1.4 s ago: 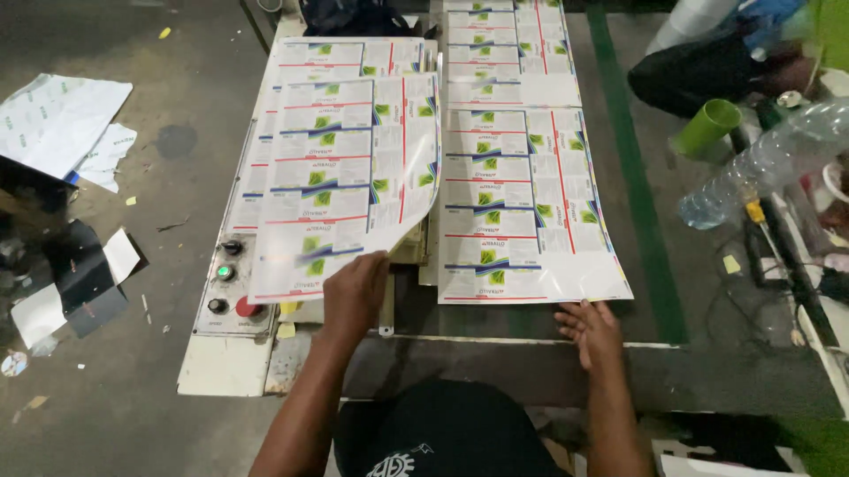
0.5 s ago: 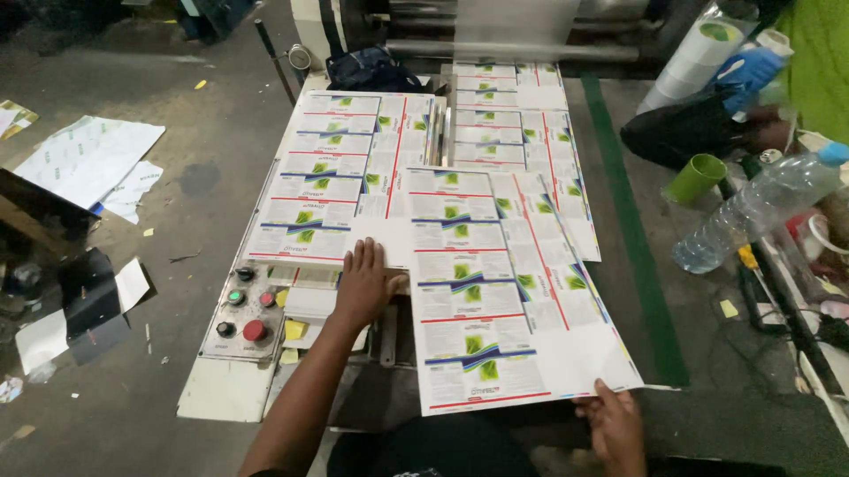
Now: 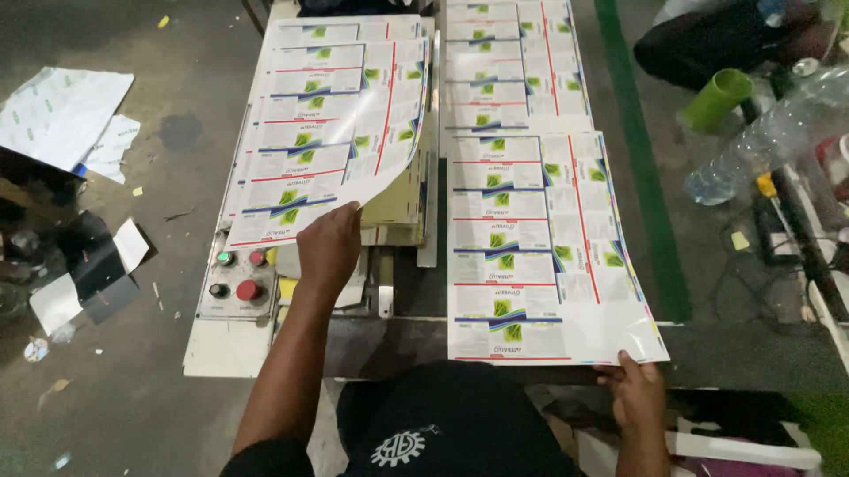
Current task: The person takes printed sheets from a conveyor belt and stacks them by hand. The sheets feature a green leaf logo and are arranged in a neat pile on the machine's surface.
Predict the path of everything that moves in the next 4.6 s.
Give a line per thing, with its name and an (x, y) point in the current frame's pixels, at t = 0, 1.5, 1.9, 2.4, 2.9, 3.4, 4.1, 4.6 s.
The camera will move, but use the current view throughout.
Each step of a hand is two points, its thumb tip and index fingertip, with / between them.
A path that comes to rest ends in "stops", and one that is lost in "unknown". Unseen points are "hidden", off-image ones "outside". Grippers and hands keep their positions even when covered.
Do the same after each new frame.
printed sheet with green leaf logos: (541, 238) (512, 71) stops
printed sheet with green leaf logos: (338, 135) (364, 253) (519, 230) (555, 245) (539, 208) (519, 136) stops
printed sheet with green leaf logos: (342, 30) (342, 30) (342, 30) (333, 140) (351, 152) (353, 177) (440, 233) (523, 228)
printed sheet with green leaf logos: hidden hidden hidden (341, 34) (341, 34) (341, 34) (341, 34) (323, 123)
left hand: (357, 215)/(358, 208) (464, 301)/(459, 277) (378, 238)/(360, 201) (363, 212)/(359, 212) (370, 250)/(366, 244) (395, 271)/(397, 257) (405, 249)/(402, 237) (361, 239)/(357, 213)
right hand: (622, 352)/(622, 342) (529, 310)/(523, 304) (609, 334)/(607, 324) (619, 361)/(617, 351) (595, 345)/(594, 336) (574, 298)/(577, 283) (548, 310)/(540, 309) (608, 336)/(608, 324)

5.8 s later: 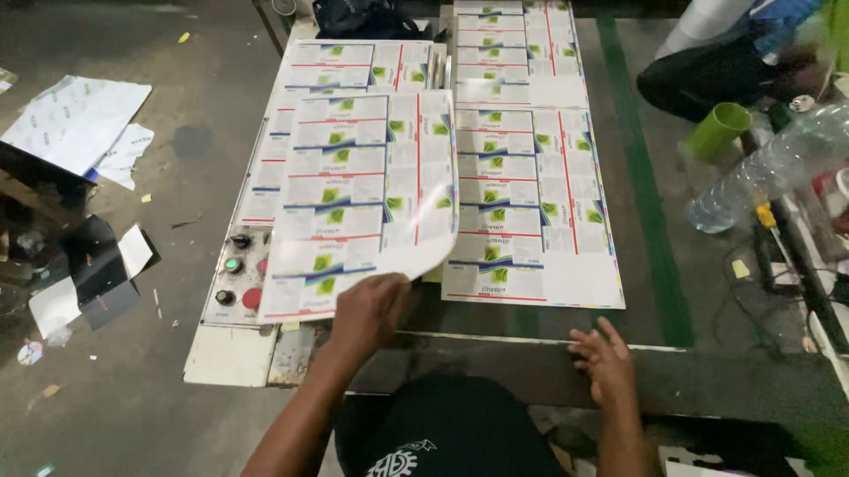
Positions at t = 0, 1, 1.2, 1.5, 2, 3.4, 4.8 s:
printed sheet with green leaf logos: (369, 196) (535, 242) (554, 250) (565, 260) (549, 239) (522, 12) (522, 12)
printed sheet with green leaf logos: (352, 73) (352, 73) (388, 115) (412, 116) (416, 134) (491, 201) (531, 61)
printed sheet with green leaf logos: hidden hidden hidden (377, 45) (377, 45) (377, 45) (364, 176)
left hand: (405, 292)/(403, 286) (400, 245)/(377, 206) (378, 236)/(377, 216) (381, 228)/(381, 225) (375, 253)/(374, 246) (417, 252)/(417, 233) (389, 263)/(389, 255)
right hand: (598, 330)/(608, 321) (608, 359)/(608, 349) (626, 370)/(627, 360) (632, 380)/(633, 366) (613, 358)/(611, 350) (574, 335)/(570, 330) (602, 305)/(604, 298)

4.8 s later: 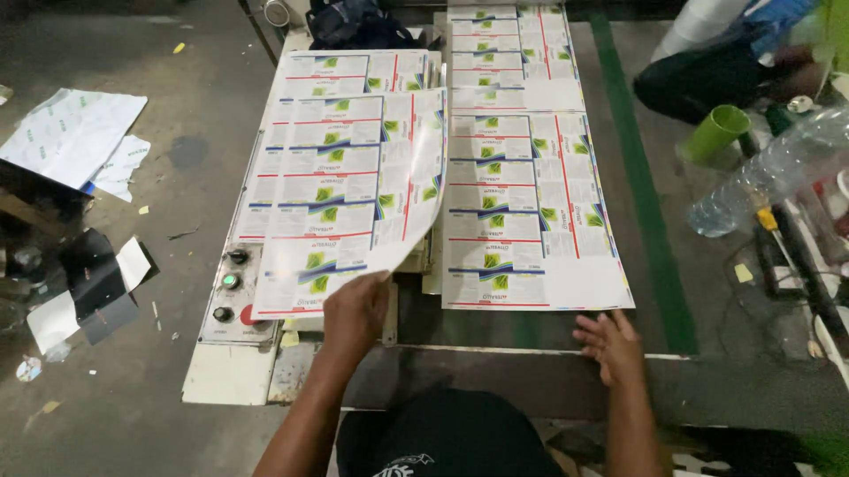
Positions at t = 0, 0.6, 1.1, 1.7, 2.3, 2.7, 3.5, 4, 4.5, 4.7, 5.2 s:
printed sheet with green leaf logos: (358, 196) (420, 241) (531, 252) (549, 260) (526, 221) (529, 100) stops
printed sheet with green leaf logos: (352, 74) (352, 74) (352, 74) (355, 171) (353, 201) (396, 242) (537, 253) (559, 270) (536, 241) (534, 209) (524, 89)
printed sheet with green leaf logos: hidden hidden hidden (356, 73) (356, 73) (356, 73) (356, 73) (358, 172) (358, 192) (358, 192) (386, 243)
left hand: (386, 281)/(386, 273) (487, 360)/(485, 326) (397, 261)/(368, 222) (366, 253)/(364, 247) (372, 279)/(371, 271) (469, 340)/(468, 327) (398, 260)/(373, 218) (371, 243)/(370, 240) (366, 264)/(364, 258) (360, 265)/(358, 257) (455, 335)/(455, 321)
right hand: (601, 314)/(602, 306) (519, 345)/(513, 339) (619, 359)/(617, 349) (626, 377)/(627, 363) (595, 315)/(591, 308) (517, 347)/(508, 332) (618, 363)/(617, 351) (630, 389)/(629, 377) (606, 344)/(603, 334) (596, 295)/(593, 292) (508, 347)/(503, 326)

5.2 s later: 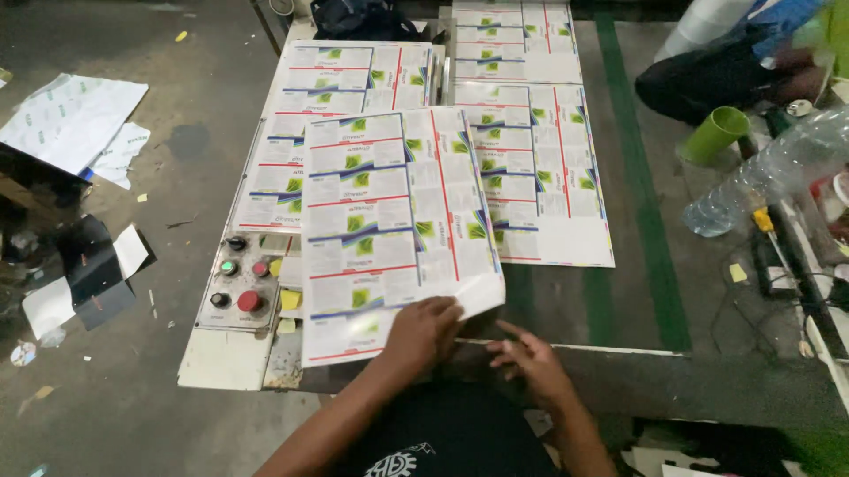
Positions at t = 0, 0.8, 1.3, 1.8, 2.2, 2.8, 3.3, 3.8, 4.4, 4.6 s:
printed sheet with green leaf logos: (395, 228) (558, 251) (547, 258) (532, 217) (530, 88) stops
printed sheet with green leaf logos: (342, 101) (358, 137) (361, 159) (353, 186) (411, 231) (514, 241) (553, 252) (542, 248) (534, 187) (534, 187)
printed sheet with green leaf logos: hidden hidden (365, 58) (365, 58) (365, 58) (365, 58) (354, 131) (371, 162) (366, 188) (392, 223)
left hand: (458, 326)/(459, 312) (393, 254)/(389, 220) (369, 241)/(369, 233) (380, 265)/(377, 254) (486, 343)/(482, 329) (405, 236)/(399, 214) (378, 229)/(380, 221) (371, 244)/(369, 240) (396, 275)/(394, 266) (459, 327)/(458, 318)
right hand: (510, 341)/(506, 321) (629, 365)/(637, 349) (615, 372)/(621, 356) (606, 323)/(606, 316) (508, 342)/(499, 329) (605, 346)/(603, 335) (633, 372)/(636, 359) (618, 371)/(618, 358) (586, 327)/(589, 312) (518, 343)/(512, 328)

